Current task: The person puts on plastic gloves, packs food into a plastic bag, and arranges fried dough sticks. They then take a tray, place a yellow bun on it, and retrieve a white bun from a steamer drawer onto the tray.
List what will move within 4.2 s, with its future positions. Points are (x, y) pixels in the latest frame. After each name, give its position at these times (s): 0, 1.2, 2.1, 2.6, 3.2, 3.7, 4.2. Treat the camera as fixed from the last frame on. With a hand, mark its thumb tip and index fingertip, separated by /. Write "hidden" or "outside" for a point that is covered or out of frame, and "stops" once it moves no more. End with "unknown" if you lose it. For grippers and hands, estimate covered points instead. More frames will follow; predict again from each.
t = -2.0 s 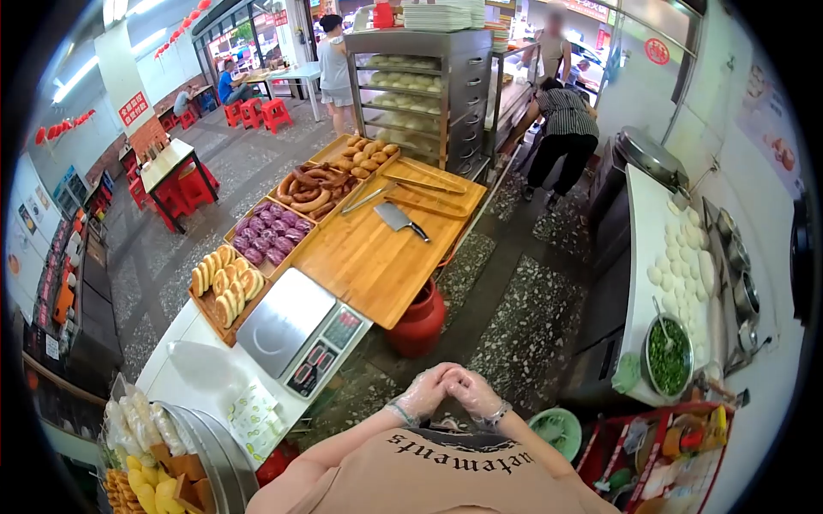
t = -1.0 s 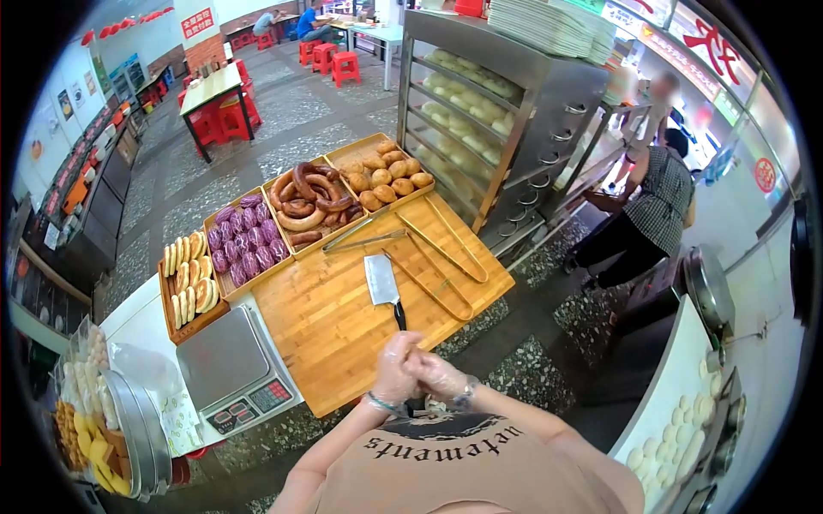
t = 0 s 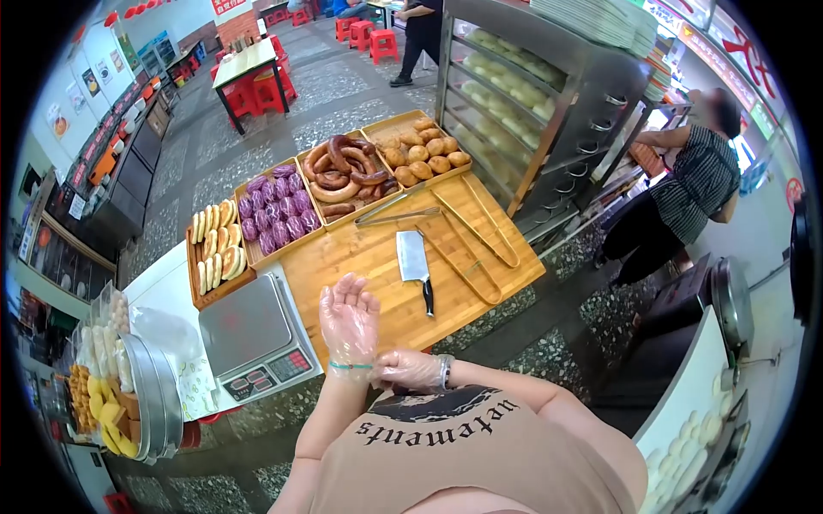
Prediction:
white rectangular tray: hidden hidden hidden outside (617, 130) (495, 303) (357, 425)
left hand: (328, 289)/(348, 278) (332, 236)/(360, 235) (419, 280)/(437, 290) (481, 285)/(501, 286) (482, 261)/(500, 262) (461, 328)/(449, 317) (366, 458)/(352, 449)
right hand: (371, 373)/(373, 383) (353, 324)/(361, 322) (580, 168)/(582, 153) (603, 1)/(606, 3) (668, 172)/(668, 164) (536, 299)/(534, 298) (382, 378)/(375, 385)

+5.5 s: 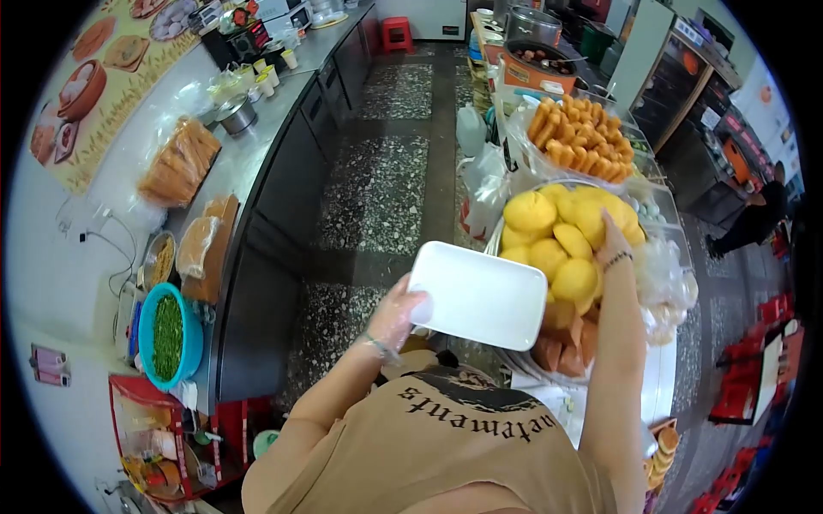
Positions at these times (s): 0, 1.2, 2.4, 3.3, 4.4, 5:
white rectangular tray: (477, 294) outside hidden hidden hidden hidden
yellow bun: (597, 218) outside hidden hidden hidden hidden
left hand: (422, 293)/(425, 276) outside unknown
right hand: (605, 209)/(592, 210) outside unknown

